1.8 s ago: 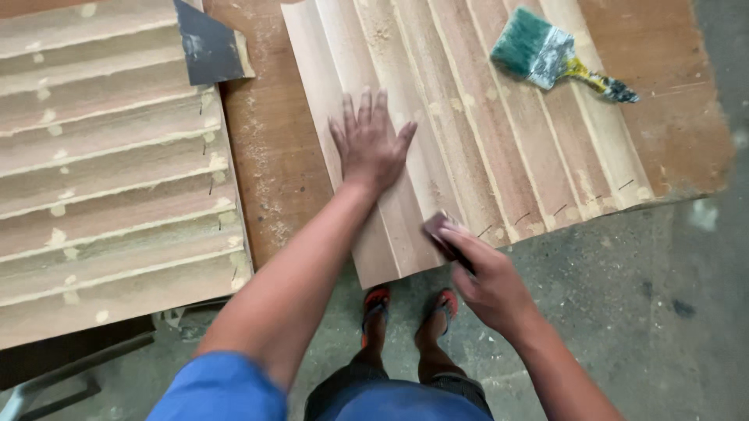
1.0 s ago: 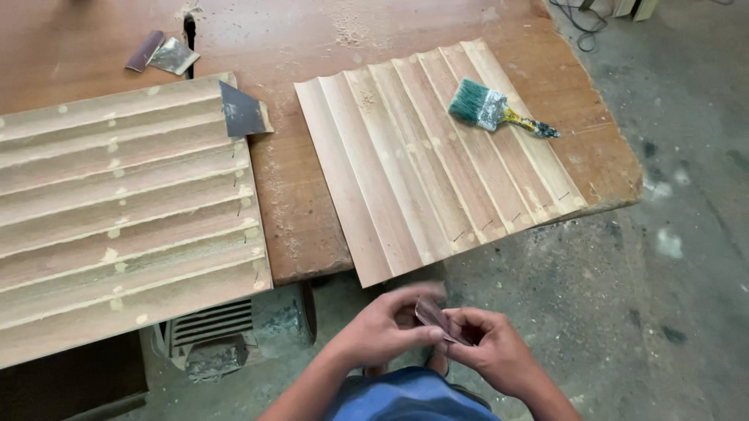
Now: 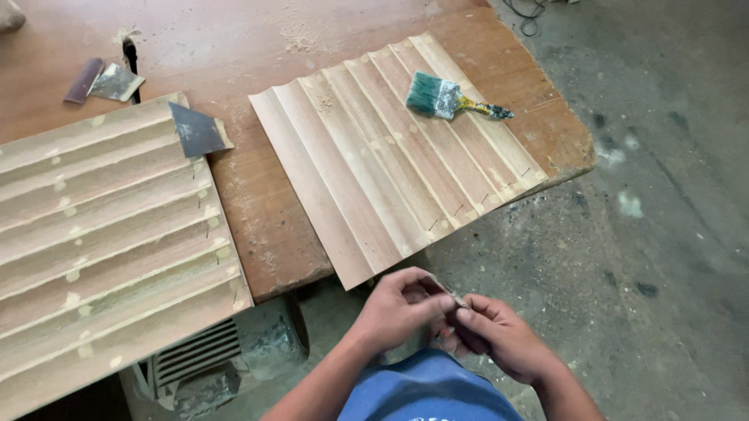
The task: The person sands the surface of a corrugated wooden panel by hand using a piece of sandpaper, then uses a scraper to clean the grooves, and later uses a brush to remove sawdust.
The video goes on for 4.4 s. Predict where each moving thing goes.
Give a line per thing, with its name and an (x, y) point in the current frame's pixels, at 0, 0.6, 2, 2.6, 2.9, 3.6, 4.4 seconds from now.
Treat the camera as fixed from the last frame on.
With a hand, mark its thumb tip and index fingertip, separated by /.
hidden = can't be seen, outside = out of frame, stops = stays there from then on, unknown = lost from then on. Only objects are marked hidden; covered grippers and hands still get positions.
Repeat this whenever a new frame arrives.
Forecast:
maroon folded sandpaper: (461, 313) (493, 299) (562, 218) (563, 303) (536, 397) outside outside
left hand: (453, 300)/(444, 297) (483, 283)/(481, 271) (561, 211)/(552, 221) (568, 316)/(557, 314) (559, 404)/(546, 392) outside outside
right hand: (457, 312)/(451, 324) (493, 285)/(487, 284) (554, 207)/(541, 187) (554, 281)/(563, 299) (554, 395)/(551, 393) outside outside

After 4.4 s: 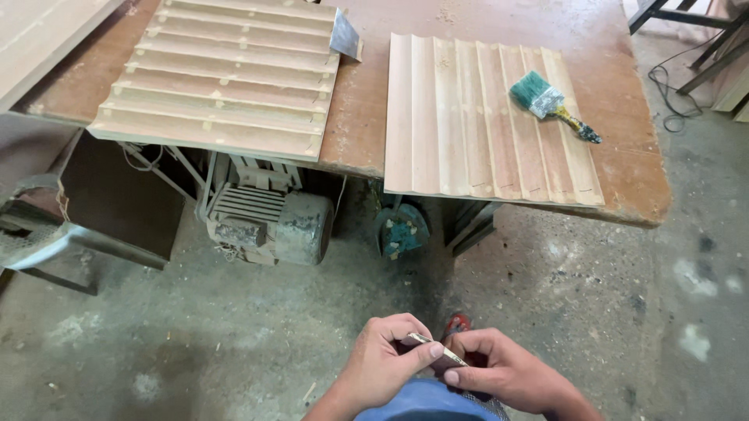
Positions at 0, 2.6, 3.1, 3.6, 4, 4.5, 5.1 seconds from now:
maroon folded sandpaper: (445, 358) hidden (389, 202) (533, 182) (627, 186) (632, 192) (631, 193)
dark metal scraper with wooden grip: (345, 36) (375, 36) (578, 165) (626, 195) (692, 192) (684, 157) (676, 155)
right hand: (442, 375)/(462, 379) (385, 46)/(384, 37) (582, 160)/(582, 166) (637, 190)/(631, 193) (679, 205)/(682, 205) (674, 165)/(669, 172) (665, 163)/(663, 162)

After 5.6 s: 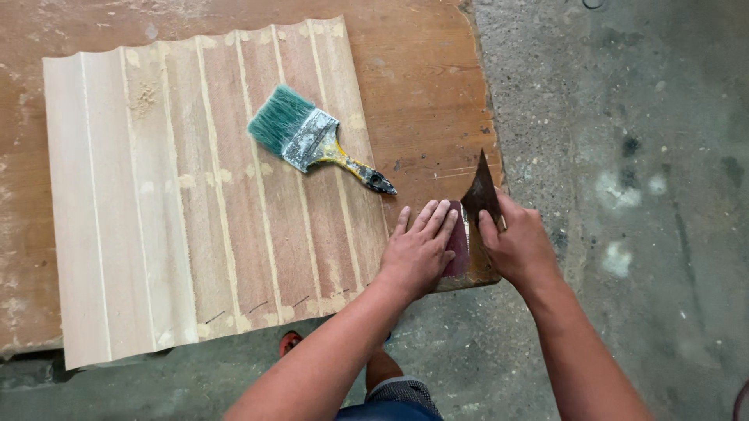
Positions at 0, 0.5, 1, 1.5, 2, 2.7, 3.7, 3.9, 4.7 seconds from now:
dark metal scraper with wooden grip: (483, 198) (477, 203) (475, 222) (481, 240) (519, 229) (484, 196) (473, 229) (477, 241) (483, 200)
right hand: (480, 212)/(479, 191) (480, 223)/(475, 198) (476, 239)/(467, 210) (484, 258)/(476, 232) (508, 258)/(519, 271) (478, 213)/(481, 205) (475, 243)/(465, 215) (479, 258)/(470, 229) (475, 215)/(482, 215)

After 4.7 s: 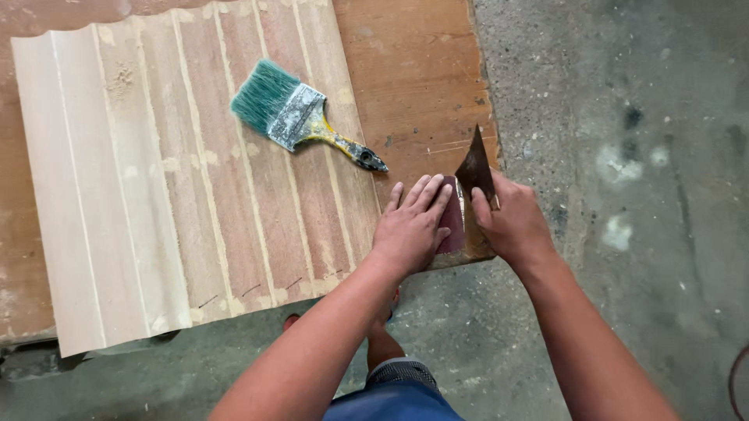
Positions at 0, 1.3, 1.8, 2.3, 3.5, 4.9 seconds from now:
maroon folded sandpaper: (451, 215) (450, 216) (451, 214) (437, 250) outside outside
dark metal scraper with wooden grip: (476, 172) (474, 176) (488, 243) (516, 202) (444, 200) (444, 200)
left hand: (446, 234)/(446, 190) (446, 235)/(447, 190) (447, 233)/(447, 189) (428, 239)/(431, 226) outside outside
right hand: (471, 190)/(478, 190) (470, 202)/(470, 187) (483, 264)/(484, 255) (516, 213)/(527, 221) outside outside

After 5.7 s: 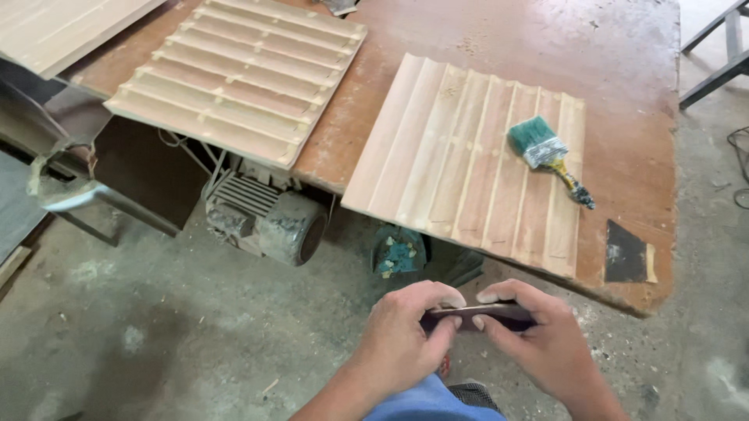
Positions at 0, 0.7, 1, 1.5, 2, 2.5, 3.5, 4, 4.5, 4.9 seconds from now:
maroon folded sandpaper: (477, 313) (538, 288) (531, 268) (444, 174) (407, 157) (413, 140) (404, 149) (431, 176) (436, 153) (431, 176)
thin torn sandpaper strip: hidden hidden (469, 307) (348, 117) (346, 96) stops
left hand: (455, 323)/(466, 304) (527, 279)/(528, 278) (516, 253)/(510, 257) (353, 119)/(352, 96) (393, 140)/(410, 138) (401, 127)/(405, 135) (408, 147)/(406, 137) (461, 201)/(439, 175) (478, 185)/(443, 154) (475, 214)/(440, 160)
right hand: (480, 322)/(481, 311) (527, 282)/(521, 267) (513, 269)/(523, 267) (461, 163)/(464, 161) (411, 168)/(409, 171) (424, 155)/(419, 131) (454, 173)/(471, 154) (470, 154)/(488, 138) stops

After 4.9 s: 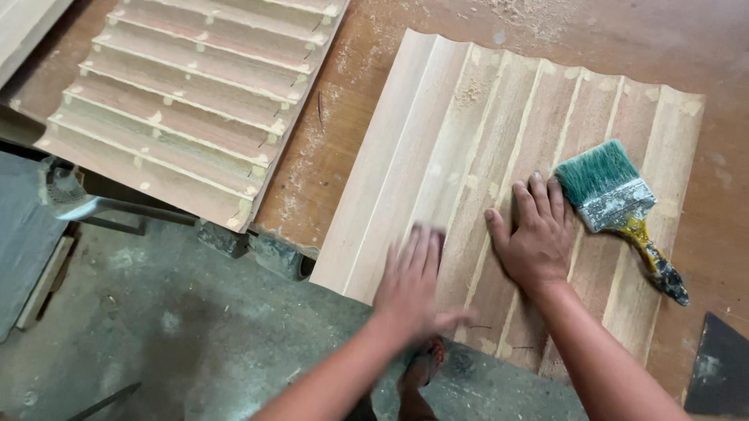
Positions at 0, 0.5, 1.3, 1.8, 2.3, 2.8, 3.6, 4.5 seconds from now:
maroon folded sandpaper: (424, 251) (436, 205) (438, 201) (424, 236) (414, 267) (424, 240) (418, 250) (413, 251)
left hand: (482, 312)/(437, 230) (492, 262)/(448, 192) (495, 269)/(451, 195) (476, 306)/(440, 220) (464, 335)/(431, 245) (494, 300)/(445, 226) (484, 308)/(439, 233) (478, 321)/(435, 239)
right hand: (489, 212)/(517, 183) (490, 215)/(516, 185) (472, 208)/(516, 175) stops

